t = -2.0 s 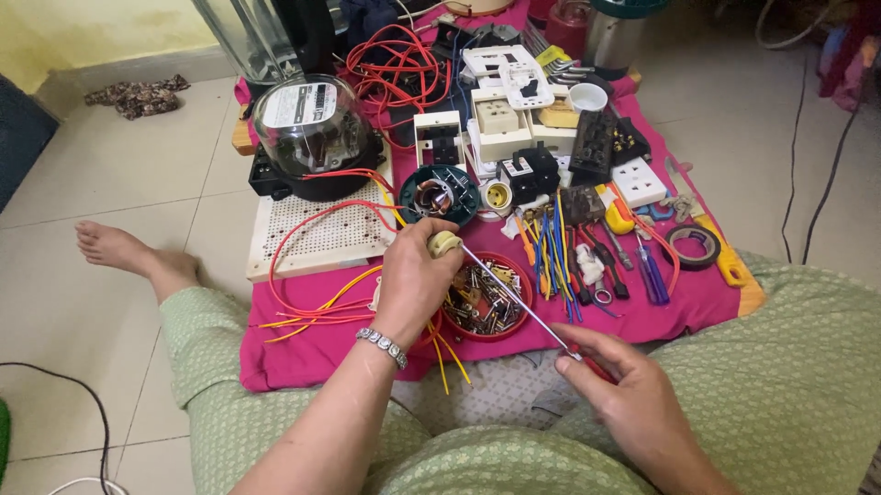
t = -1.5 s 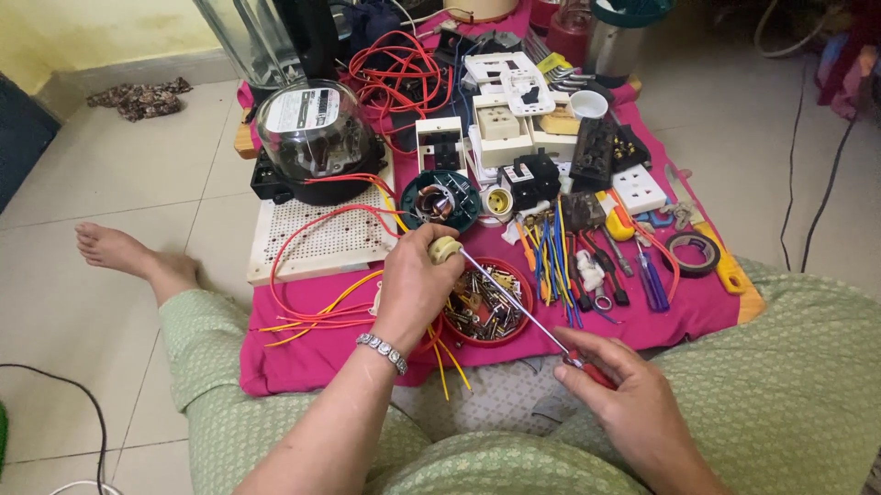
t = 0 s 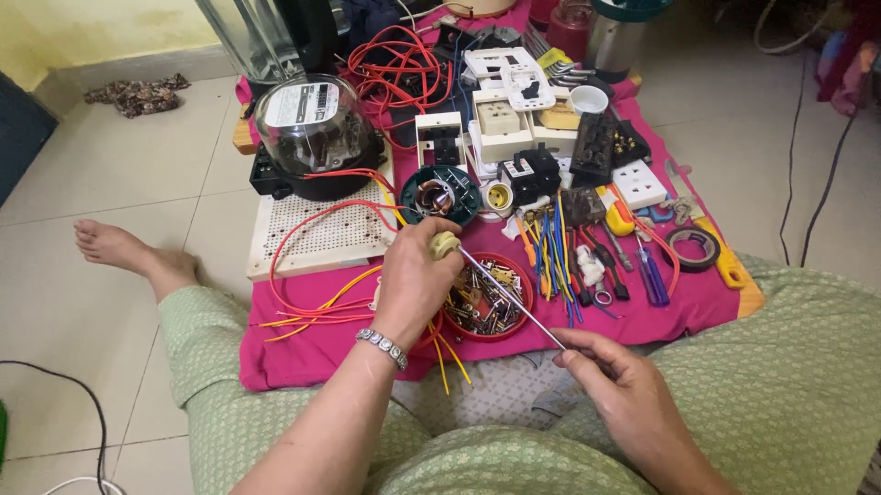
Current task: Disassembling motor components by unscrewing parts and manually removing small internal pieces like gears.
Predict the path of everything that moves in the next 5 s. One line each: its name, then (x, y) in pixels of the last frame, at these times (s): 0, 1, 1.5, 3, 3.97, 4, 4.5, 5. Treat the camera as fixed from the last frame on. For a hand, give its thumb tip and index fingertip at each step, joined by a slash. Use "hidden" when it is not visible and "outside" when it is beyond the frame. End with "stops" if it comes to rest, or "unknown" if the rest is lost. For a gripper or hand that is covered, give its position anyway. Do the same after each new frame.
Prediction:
long red-handled screwdriver: (545, 330) (545, 331) (544, 333) (478, 228) (484, 226) stops
small round cream plastic motor part: (445, 245) (445, 246) (445, 245) (453, 253) (460, 253) stops
left hand: (453, 258)/(456, 232) (454, 258)/(456, 238) (453, 256)/(453, 237) (459, 270)/(463, 240) stops
right hand: (570, 361)/(554, 339) (565, 365)/(553, 341) (560, 369)/(550, 340) (471, 261)/(470, 259) stops

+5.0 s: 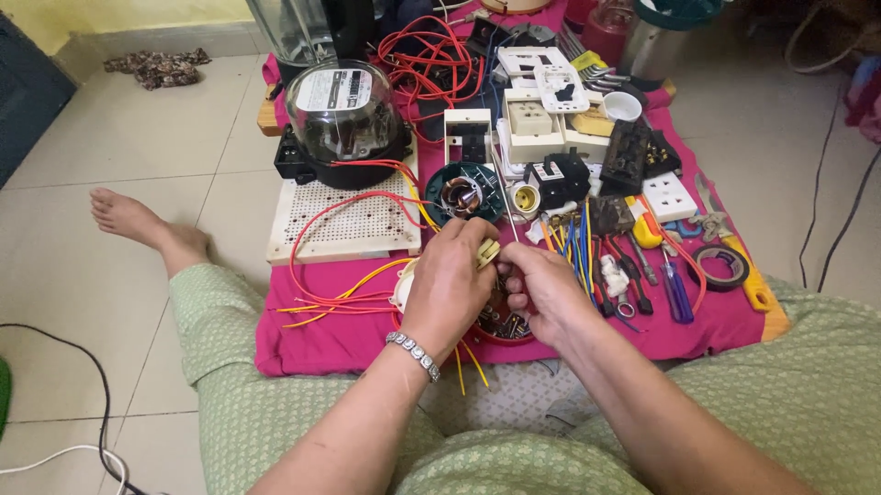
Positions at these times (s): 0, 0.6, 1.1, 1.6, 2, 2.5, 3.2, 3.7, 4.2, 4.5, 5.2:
long red-handled screwdriver: (512, 227) (513, 226) (512, 225) (514, 225) (515, 226) (519, 235) (529, 246) (555, 318) (553, 317) (548, 315) (532, 320)
small round cream plastic motor part: (487, 253) (485, 251) (484, 250) (483, 249) (475, 247) (453, 241) (457, 236) (453, 225) stops
left hand: (487, 271)/(495, 240) (485, 271)/(494, 239) (488, 266)/(495, 235) (490, 267)/(494, 235) (476, 261)/(484, 232) (460, 252)/(461, 226) (470, 240)/(460, 216) (456, 232)/(454, 210) (465, 235)/(461, 211) (466, 238)/(464, 216) (464, 235)/(454, 224)
right hand: (500, 262)/(500, 261) (496, 257)/(504, 258) (495, 255)/(505, 256) (497, 253)/(503, 258) (497, 257)/(500, 262) (510, 266)/(512, 266) (533, 270)/(530, 262) (570, 352)/(558, 315) (564, 345)/(553, 311) (567, 342)/(548, 314) (558, 346)/(529, 319)

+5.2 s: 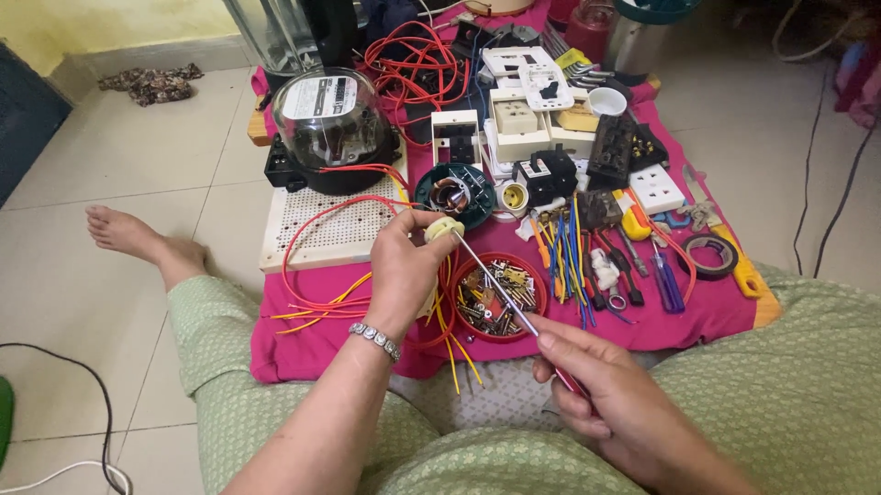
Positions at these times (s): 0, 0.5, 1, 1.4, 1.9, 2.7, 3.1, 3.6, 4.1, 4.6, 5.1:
long red-handled screwdriver: (523, 319) (534, 315) (539, 315) (546, 314) (548, 318) (554, 311) (558, 313) (558, 311) (558, 308) (556, 316) (560, 330)
small round cream plastic motor part: (443, 231) (437, 228) (437, 233) (440, 237) (440, 241) (441, 242) (446, 246) (448, 249) (444, 246) (444, 247) (455, 249)
left hand: (453, 238)/(444, 227) (447, 238)/(436, 225) (448, 242)/(437, 231) (449, 244)/(440, 233) (452, 249)/(441, 231) (451, 249)/(459, 235) (452, 246)/(461, 241) (449, 244)/(460, 238) (451, 253)/(461, 243) (451, 255)/(462, 240) (461, 257)/(472, 239)
right hand: (549, 344)/(521, 318) (558, 337)/(534, 315) (565, 341)/(546, 314) (562, 352)/(550, 311) (564, 345)/(559, 304) (574, 332)/(562, 316) (582, 332)/(568, 313) (579, 332)/(565, 312) (581, 331)/(571, 311) (572, 340)/(566, 311) (560, 352)/(555, 340)

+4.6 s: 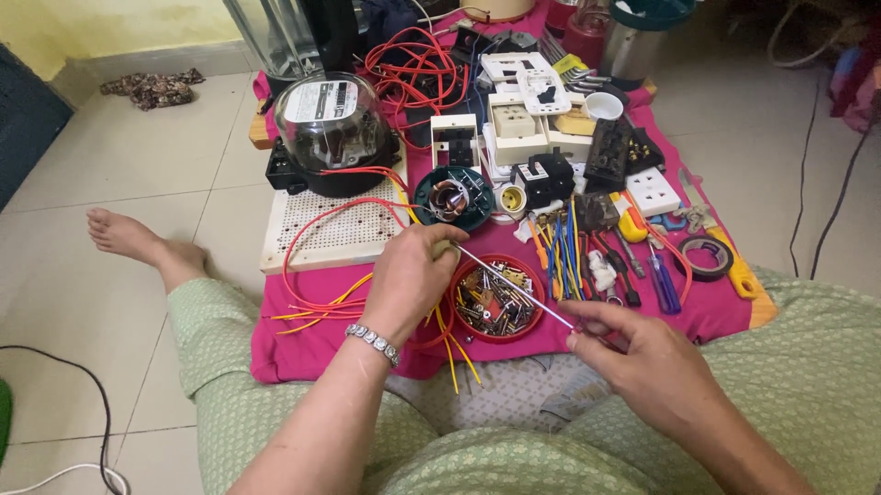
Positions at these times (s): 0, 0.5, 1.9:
left hand: (450, 255)/(461, 241) (460, 257)/(471, 239) (468, 257)/(471, 249)
right hand: (570, 339)/(564, 310) (559, 351)/(554, 339) (568, 342)/(566, 352)

